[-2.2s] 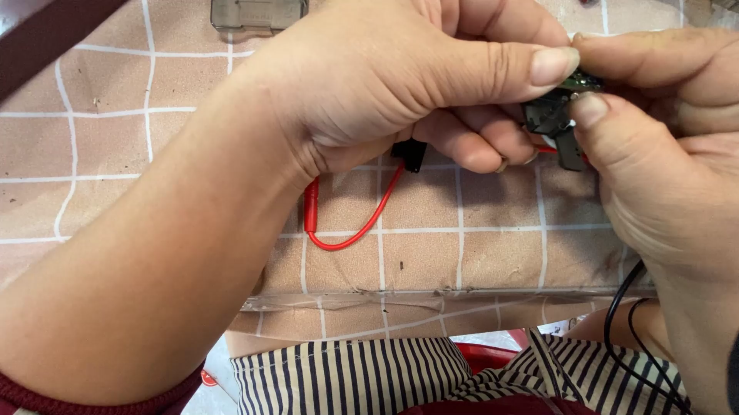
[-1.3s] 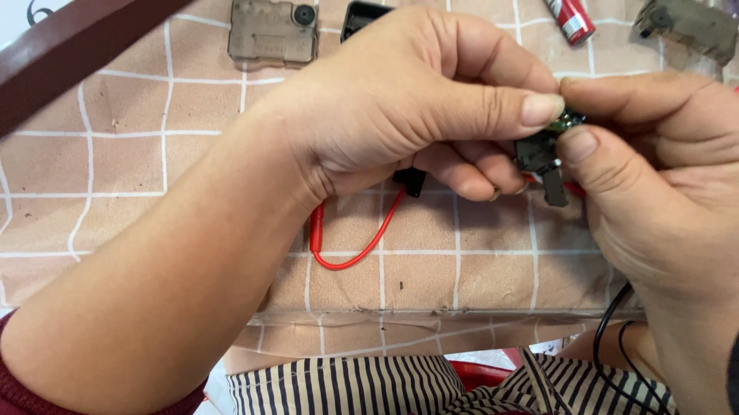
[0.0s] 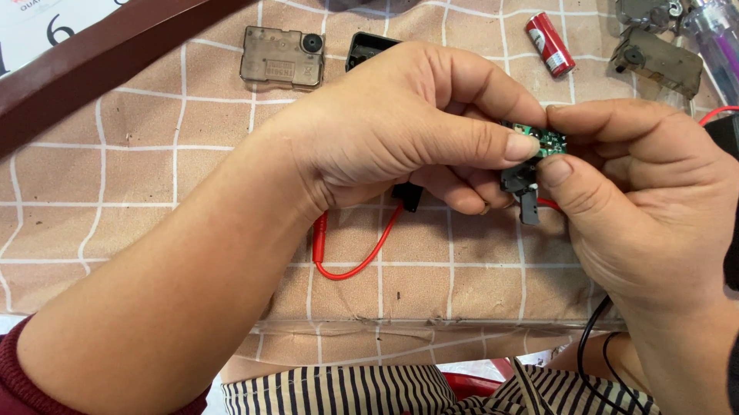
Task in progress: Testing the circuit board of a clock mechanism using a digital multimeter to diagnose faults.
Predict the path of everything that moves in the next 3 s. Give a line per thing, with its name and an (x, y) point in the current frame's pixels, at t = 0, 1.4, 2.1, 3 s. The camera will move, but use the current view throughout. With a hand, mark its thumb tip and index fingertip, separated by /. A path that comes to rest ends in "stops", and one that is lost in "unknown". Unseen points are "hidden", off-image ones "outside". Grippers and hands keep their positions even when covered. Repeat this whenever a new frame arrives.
left hand: (530, 151)/(545, 132) (536, 154)/(555, 140) (538, 156)/(549, 141) (545, 166)/(560, 147)
right hand: (547, 158)/(566, 120) (559, 155)/(583, 117) (564, 155)/(588, 117) (564, 156)/(571, 119)

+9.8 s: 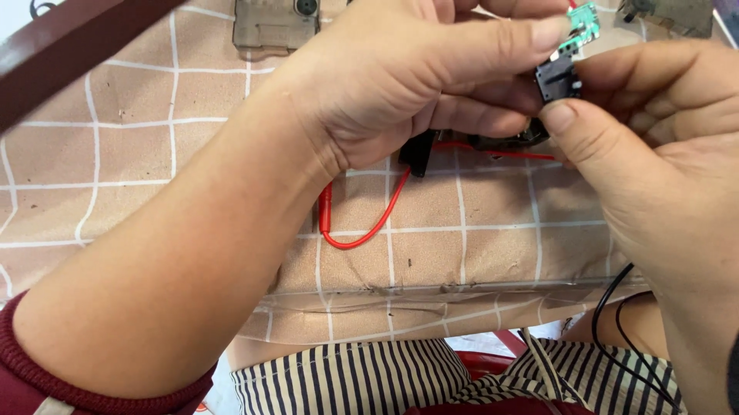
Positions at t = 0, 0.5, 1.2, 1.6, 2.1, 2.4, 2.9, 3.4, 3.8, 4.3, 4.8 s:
green circuit board on black plastic bracket: (563, 66) (563, 61) (572, 51) (569, 65) (606, 66) (618, 68) (556, 87) (530, 100) stops
narrow green circuit board on black bracket: (418, 152) (418, 152) (418, 152) (418, 152) (418, 152) (418, 152) (409, 125) (410, 130) (413, 129) (412, 132) (412, 136)
left hand: (555, 37)/(572, 27) (540, 68)/outside (549, 51)/outside (545, 38)/(571, 9) (560, 54)/(581, 73) (507, 123)/(518, 80) (393, 155)/(397, 91) (411, 173)/(409, 73) (407, 165)/(422, 36) (419, 170)/(416, 74) (420, 176)/(414, 84)
right hand: (550, 104)/(587, 67) (568, 111)/(585, 77) (569, 109)/(590, 64) (626, 49)/outside (616, 69)/(604, 37) (643, 74)/(633, 50) (585, 80)/(570, 58) (562, 91)/(546, 60) (558, 96)/(533, 61) (557, 98)/(539, 64) (557, 98)/(542, 65)

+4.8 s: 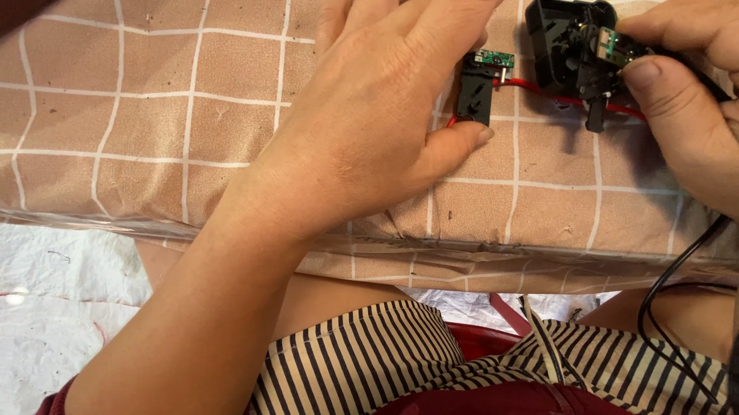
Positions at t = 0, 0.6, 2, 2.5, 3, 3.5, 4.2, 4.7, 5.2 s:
green circuit board on black plastic bracket: (604, 66) (601, 67) (608, 69) (612, 68) (616, 66) (661, 59) (683, 57) (687, 55) (685, 52)
left hand: (476, 136)/(493, 20) (481, 133)/(478, 35) (472, 126)/outside (475, 134)/outside (479, 116)/outside (633, 156)/outside (671, 157)/(729, 15) (694, 172)/outside (558, 153)/(570, 147)
right hand: (643, 62)/(631, 21) (643, 63)/(630, 21) (640, 53)/(637, 17) (644, 54)/outside (654, 52)/outside (715, 59)/(703, 27) (698, 75)/(720, 15) (718, 72)/outside (721, 57)/outside

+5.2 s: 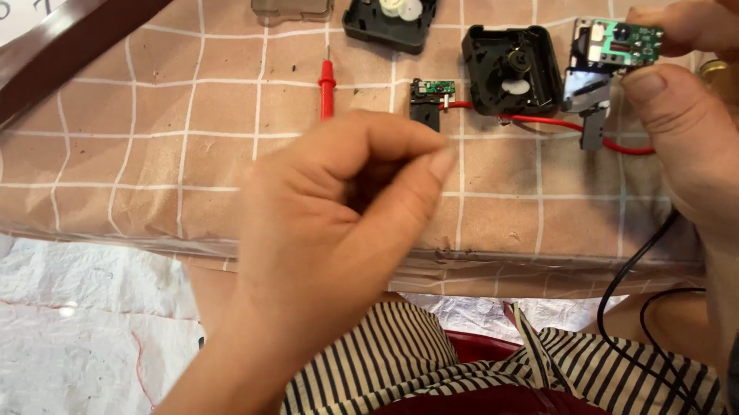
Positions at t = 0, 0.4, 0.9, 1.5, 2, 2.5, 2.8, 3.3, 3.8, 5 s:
green circuit board on black plastic bracket: (603, 67) (585, 131) (608, 125) (584, 167) (554, 164) (525, 174) stops
red multimeter probe: (327, 95) (327, 95) (327, 95) (327, 95) (327, 95) (327, 95) (327, 95) (327, 124) (317, 124) (391, 108)
black multimeter probe: (639, 103) (639, 103) (639, 103) (639, 103) (628, 105) outside (683, 86) (706, 126) (631, 99) (716, 103)
black clock movement housing with one white gear: (512, 70) (512, 70) (512, 70) (512, 70) (512, 70) (512, 70) (512, 70) (512, 70) (520, 93) (538, 67)
left hand: (446, 169)/(455, 163) (535, 147)/(536, 114) (583, 159)/(583, 86) (597, 222)/(586, 119) (582, 207)/(554, 120) (526, 177)/(503, 134) (360, 139)/(358, 137) (335, 103)/(305, 87) (309, 124)/(298, 88) (415, 127)/(405, 98)
right hand: (644, 68)/(664, 15) (617, 138)/(707, 65) (652, 130)/outside (648, 160)/(705, 83) (640, 120)/(663, 68) outside (666, 146)/(643, 113) (596, 271)/(695, 68) (557, 166)/(585, 62) unknown

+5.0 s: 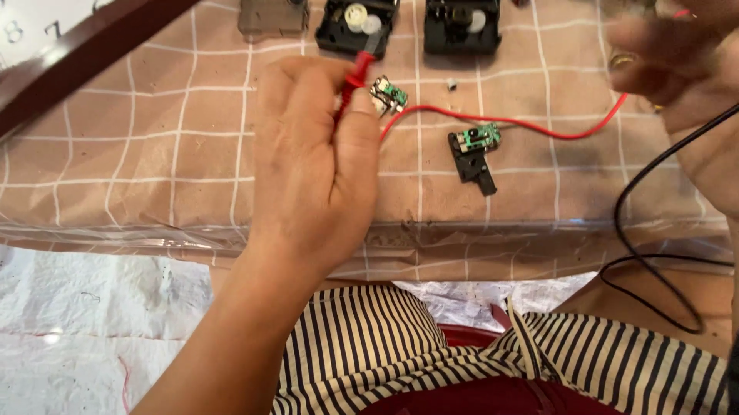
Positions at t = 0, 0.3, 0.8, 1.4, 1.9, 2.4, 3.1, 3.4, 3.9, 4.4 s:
red multimeter probe: (350, 90) (444, 132) (426, 150) (429, 152) (430, 151) (430, 151) (430, 149) (430, 150) (426, 141) (428, 144)
black multimeter probe: (608, 83) (623, 84) (582, 121) (571, 125) stops
left hand: (365, 97)/(361, 81) (427, 146)/(435, 103) (411, 158)/(417, 139) (413, 160)/(417, 150) (413, 157)/(417, 151) (414, 158)/(418, 149) (414, 157)/(417, 149) (415, 160)/(418, 148) (413, 150)/(414, 144) (414, 152)/(416, 147)

